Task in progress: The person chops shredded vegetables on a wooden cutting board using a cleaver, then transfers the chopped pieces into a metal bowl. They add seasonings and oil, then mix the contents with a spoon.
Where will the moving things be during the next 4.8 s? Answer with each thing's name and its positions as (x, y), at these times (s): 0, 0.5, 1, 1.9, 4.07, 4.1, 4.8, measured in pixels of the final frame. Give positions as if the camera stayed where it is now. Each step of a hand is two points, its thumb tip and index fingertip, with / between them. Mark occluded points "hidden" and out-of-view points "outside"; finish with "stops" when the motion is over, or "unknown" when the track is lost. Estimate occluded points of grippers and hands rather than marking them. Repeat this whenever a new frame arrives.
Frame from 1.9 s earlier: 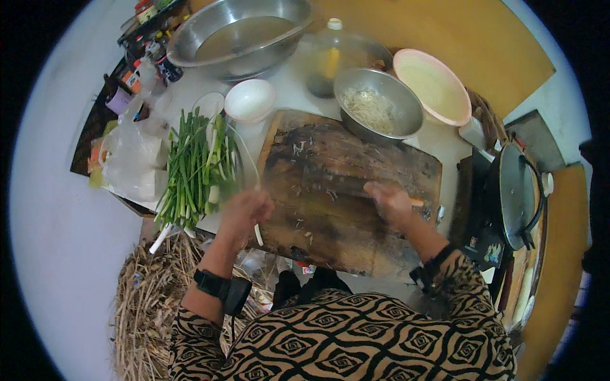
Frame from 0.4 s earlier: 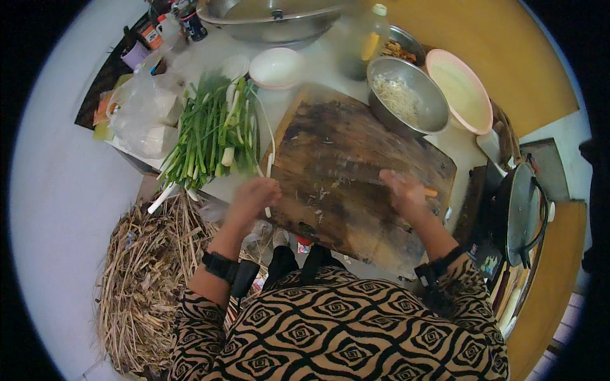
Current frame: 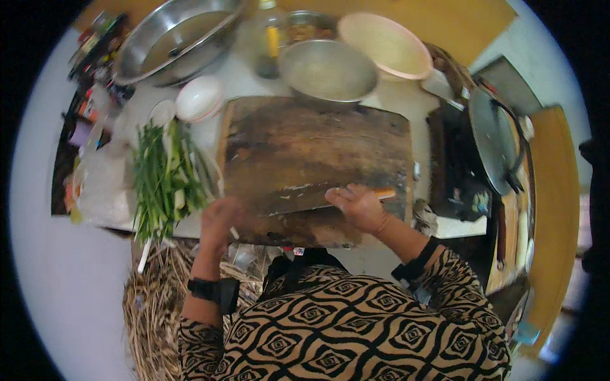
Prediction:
cleaver with wooden handle: (319, 198) (412, 186) (307, 200) (319, 211) (312, 175) (318, 166) (390, 89)
left hand: (233, 201)/(236, 201) (256, 192)/(259, 190) (237, 205)/(239, 202) (242, 217)/(242, 215) (264, 156)/(263, 146) (268, 144)/(269, 134) (329, 88)/(313, 83)
right hand: (344, 204)/(333, 194) (415, 212)/(416, 202) (325, 219)/(326, 205) (339, 217)/(334, 207) (324, 192)/(322, 191) (332, 181)/(330, 179) (398, 101)/(393, 99)

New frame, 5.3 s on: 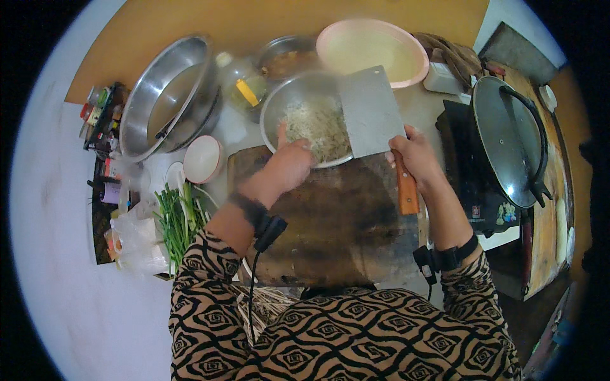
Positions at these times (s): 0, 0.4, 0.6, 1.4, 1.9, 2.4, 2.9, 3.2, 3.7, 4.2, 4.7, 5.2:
cleaver with wooden handle: (377, 126) (367, 179) (342, 204) (347, 223) (372, 240) (401, 213) (371, 208) (374, 204) (365, 215) (365, 231) (417, 167) (391, 171)
metal bowl of shredded vegetables: (310, 120) (322, 207) stops
left hand: (303, 168)/(307, 170) (309, 222)/(307, 202) (265, 173)/(311, 183) (240, 172)/(272, 168) (335, 230)/(330, 194) (334, 204)/(319, 178) (277, 171)/(343, 174) (275, 166)/(331, 169) (290, 159)/(344, 159) (279, 180)/(292, 166) (283, 165)/(302, 165) (269, 177)/(300, 172)
right hand: (391, 142)/(388, 137) (387, 204)/(382, 193) (363, 233)/(360, 222) (384, 238)/(385, 234) (390, 259)/(390, 253) (437, 230)/(435, 229) (398, 231)/(398, 223) (404, 235)/(407, 228) (396, 241)/(395, 233) (403, 243)/(400, 238) (434, 197)/(434, 190) (399, 199)/(395, 182)

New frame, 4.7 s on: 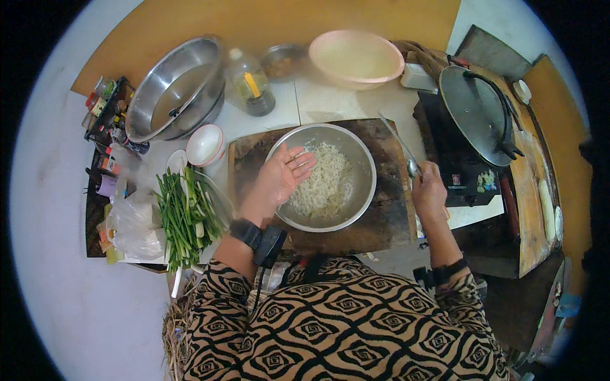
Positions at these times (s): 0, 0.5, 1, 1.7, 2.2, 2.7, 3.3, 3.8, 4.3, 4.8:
cleaver with wooden handle: (402, 148) (379, 157) (348, 119) stops
left hand: (285, 145)/(301, 150) (271, 159)/(298, 158) (268, 159)/(302, 161) (215, 272)/(231, 254) (156, 323)/(158, 312) (119, 295)/(122, 289) (108, 235)/(115, 228) (105, 238)/(112, 235) (111, 251)/(118, 248) (114, 251)/(122, 248)
right hand: (420, 174)/(419, 167) (388, 181)/(384, 165) (315, 201)/(308, 166) (340, 178)/(331, 161) (220, 238)/(205, 224) (155, 267)/(141, 267) (146, 209)/(140, 204) (121, 135)/(123, 129) (119, 126)/(122, 124) (136, 117)/(139, 113)

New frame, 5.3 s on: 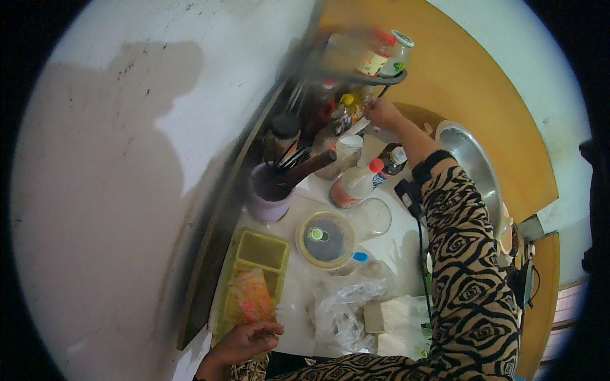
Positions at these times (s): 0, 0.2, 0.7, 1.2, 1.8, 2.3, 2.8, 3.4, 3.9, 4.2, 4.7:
white plastic rice paddle: (356, 128) (353, 127) (340, 125) (360, 114) (438, 286) (467, 302) (491, 296) (466, 211) (385, 182) (380, 184) (386, 186)
left hand: (276, 341)/(280, 330) (277, 342)/(280, 330) (279, 346)/(282, 335) (277, 341)/(281, 331) (401, 324)/(393, 320) (449, 322)/(442, 324) (468, 319)/(463, 315) (442, 327)/(436, 318) outside/(363, 371) (371, 378)/(361, 366) (366, 377)/(356, 364)
right hand: (362, 114)/(363, 114) (363, 113)/(364, 112) (346, 127)/(349, 124) (376, 105)/(377, 102) (476, 255)/(470, 250) (480, 303)/(485, 294) (490, 296)/(487, 296) (467, 212)/(462, 211) (391, 189)/(387, 186) stops

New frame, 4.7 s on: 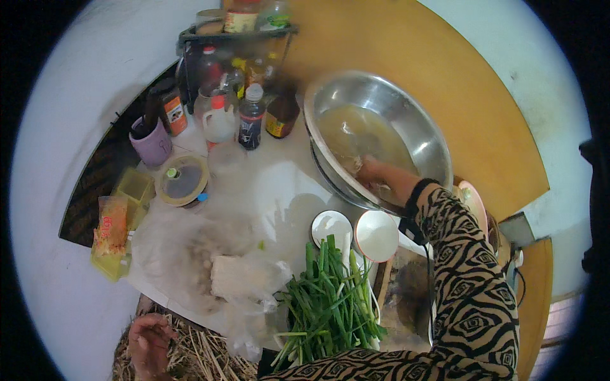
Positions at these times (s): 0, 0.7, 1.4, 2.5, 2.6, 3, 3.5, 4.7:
white plastic rice paddle: (355, 167) (343, 140) outside outside outside outside outside hidden
left hand: (139, 340)/(154, 322) (127, 359)/(139, 317) (464, 373)/(460, 371) (457, 374)/(456, 375) (456, 378)/(455, 379) outside outside unknown
right hand: (355, 166)/(358, 167) (349, 147)/(348, 139) outside outside outside outside outside unknown

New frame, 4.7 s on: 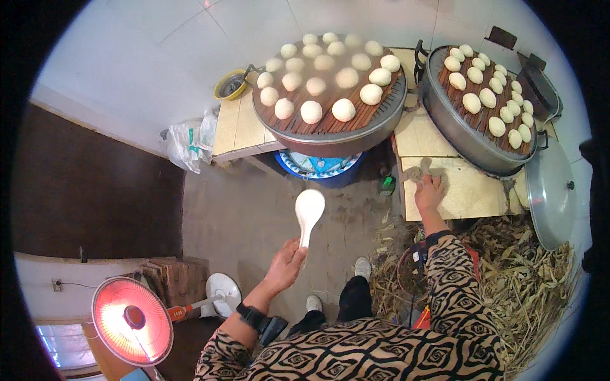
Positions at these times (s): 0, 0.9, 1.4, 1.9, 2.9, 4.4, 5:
white plastic rice paddle: (309, 213) (388, 200) (439, 264) outside outside hidden hidden
gray-brown wiping rag: (421, 173) (390, 171) (448, 183) hidden hidden hidden hidden
left hand: (304, 249)/(305, 244) (366, 229)/(361, 235) (398, 284)/(402, 279) outside outside unknown
right hand: (417, 183)/(425, 172) (404, 184)/(408, 173) (419, 269)/(414, 262) outside outside outside unknown

